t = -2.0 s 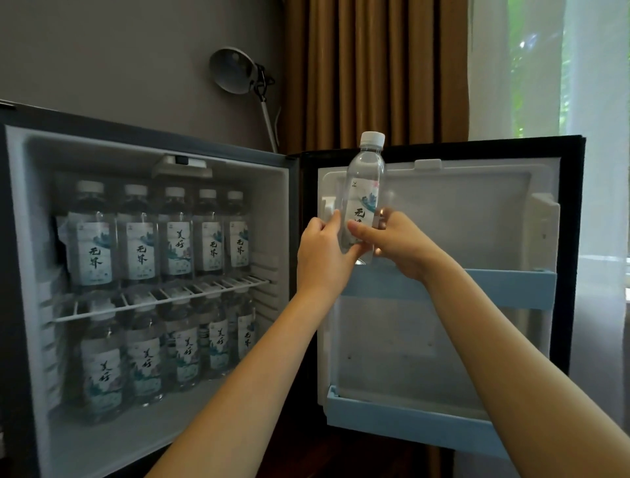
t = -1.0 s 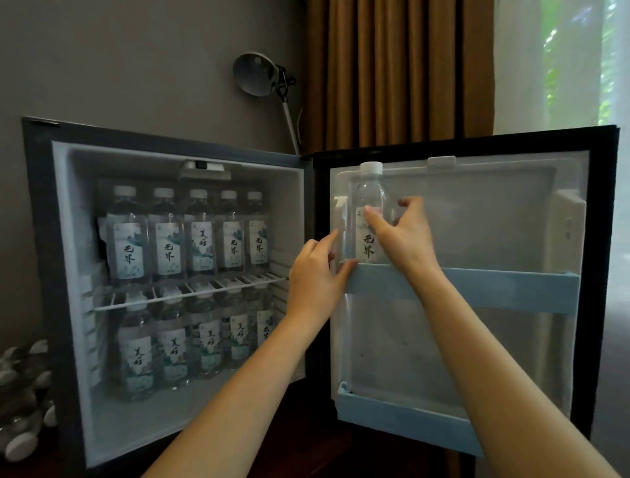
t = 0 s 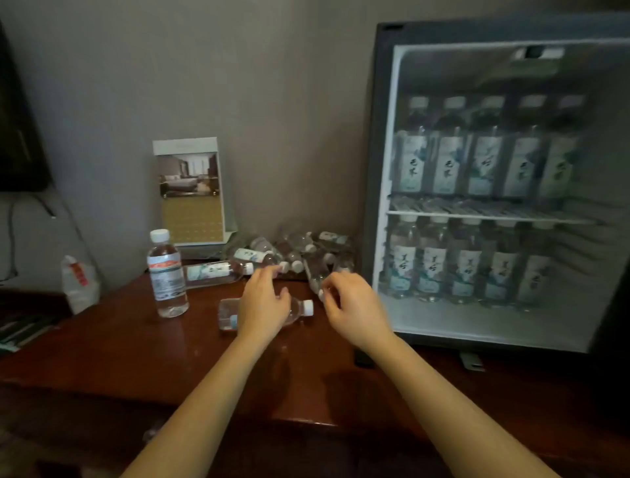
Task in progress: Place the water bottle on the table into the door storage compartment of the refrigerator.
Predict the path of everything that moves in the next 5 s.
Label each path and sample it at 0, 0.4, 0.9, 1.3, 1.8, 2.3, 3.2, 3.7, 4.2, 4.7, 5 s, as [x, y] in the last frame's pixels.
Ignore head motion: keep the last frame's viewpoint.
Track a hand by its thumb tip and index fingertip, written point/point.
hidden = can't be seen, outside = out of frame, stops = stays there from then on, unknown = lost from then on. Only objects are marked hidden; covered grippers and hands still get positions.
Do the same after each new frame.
clear water bottle with white cap: [264, 312] [265, 311] [268, 302] [269, 312] [313, 291] [464, 288] hidden outside outside outside outside
left hand: [284, 285]/[280, 264] [255, 326]/[249, 287] [266, 316]/[252, 284] [272, 323]/[252, 298] [320, 328]/[297, 286] [488, 323]/[467, 259] outside outside outside outside [512, 262]/[524, 235]
right hand: [324, 289]/[321, 286] [301, 321]/[302, 289] [294, 323]/[301, 293] [280, 321]/[276, 313] [299, 304]/[308, 287] [463, 280]/[458, 265] unknown

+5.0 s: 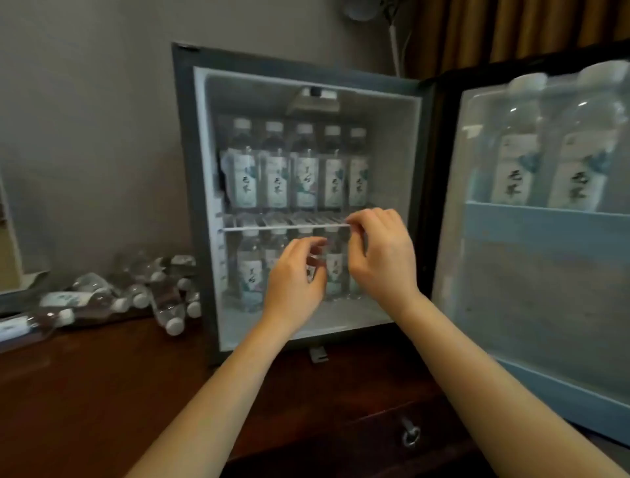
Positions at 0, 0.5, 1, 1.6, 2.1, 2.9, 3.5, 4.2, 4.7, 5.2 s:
clear water bottle with white cap: [166, 304] [166, 304] [161, 302] [132, 324] [124, 333] [166, 311] [472, 183] outside outside outside
left hand: [322, 263]/[327, 239] [113, 361]/[124, 345] [97, 347]/[92, 326] [140, 354]/[117, 312] [144, 352]/[132, 327] [150, 319]/[165, 300] [463, 193]/[473, 184] outside outside [567, 170]/[577, 158]
right hand: [356, 226]/[350, 224] [163, 350]/[159, 339] [160, 336]/[162, 316] [132, 299]/[131, 291] [104, 331]/[122, 304] [167, 319]/[172, 275] [496, 201]/[509, 140] outside outside outside

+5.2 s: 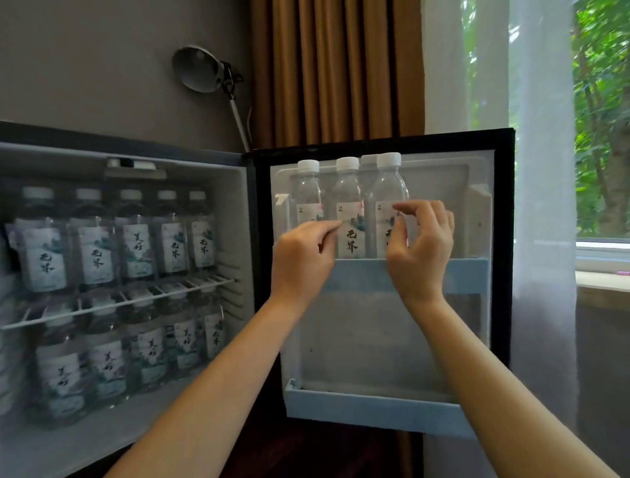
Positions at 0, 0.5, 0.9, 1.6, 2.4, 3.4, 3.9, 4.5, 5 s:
clear water bottle with white cap: outside outside outside outside outside outside outside [129, 275] [374, 163]
left hand: [334, 232]/[339, 222] [156, 320]/[165, 307] outside outside outside outside outside [100, 316]/[109, 280] [357, 201]/[348, 163]
right hand: [403, 219]/[396, 209] [214, 323]/[203, 326] outside outside outside outside outside [118, 310]/[129, 267] [369, 189]/[376, 148]

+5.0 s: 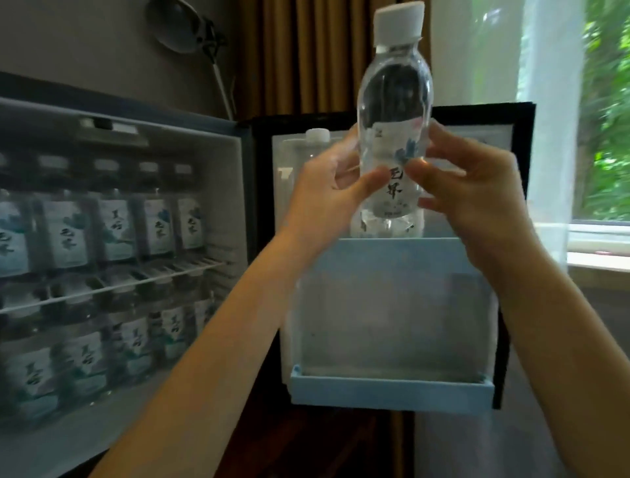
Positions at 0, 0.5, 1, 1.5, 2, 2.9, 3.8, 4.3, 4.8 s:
clear water bottle with white cap: [393, 133] [475, 155] [452, 193] stops
left hand: [387, 172]/[373, 130] [479, 174]/[458, 143] [452, 198]/[444, 157] [403, 216]/[405, 186] [158, 286]/[166, 271] unknown
right hand: [402, 159]/[409, 113] [482, 172]/[489, 134] [458, 194]/[472, 166] [484, 188]/[467, 178] [236, 267]/[222, 258] outside outside outside unknown

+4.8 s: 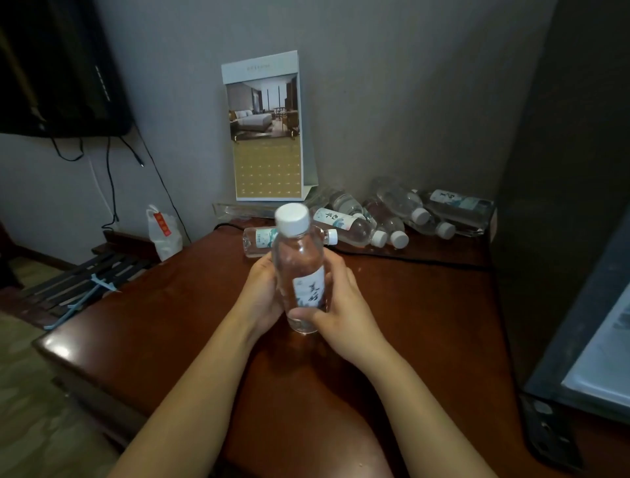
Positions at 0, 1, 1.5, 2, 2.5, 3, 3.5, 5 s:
clear water bottle with red-marked label: [299, 271] [313, 282] [616, 367] hidden hidden hidden hidden hidden
left hand: [300, 252]/[311, 254] [324, 283]/[322, 251] outside/[539, 267] unknown
right hand: [287, 313]/[308, 244] [289, 328]/[324, 282] [481, 380]/[522, 311] unknown

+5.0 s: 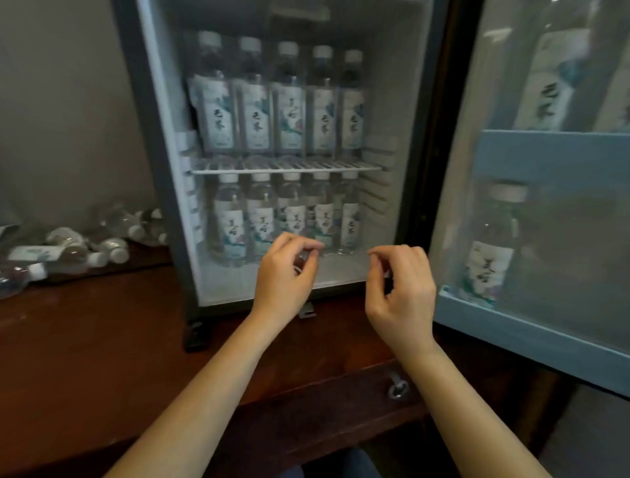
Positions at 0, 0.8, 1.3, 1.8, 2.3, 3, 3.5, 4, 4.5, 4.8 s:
clear water bottle with white cap: outside outside outside outside [24, 273] [70, 321] [368, 273] [624, 255] [572, 264] [569, 263]
left hand: [313, 250]/[322, 248] [32, 282]/[42, 272] outside outside [85, 322]/[71, 296] [144, 360]/[148, 332] [395, 337]/[385, 263] [584, 299]/[563, 239] [552, 294]/[522, 234] [530, 305]/[523, 249]
right hand: [379, 254]/[372, 256] [86, 289]/[82, 287] outside/[4, 266] [14, 291]/[21, 286] [55, 237]/[63, 235] [113, 294]/[121, 257] [333, 302]/[382, 207] [550, 287]/[616, 220] [519, 281]/[542, 247] [518, 274]/[536, 257]

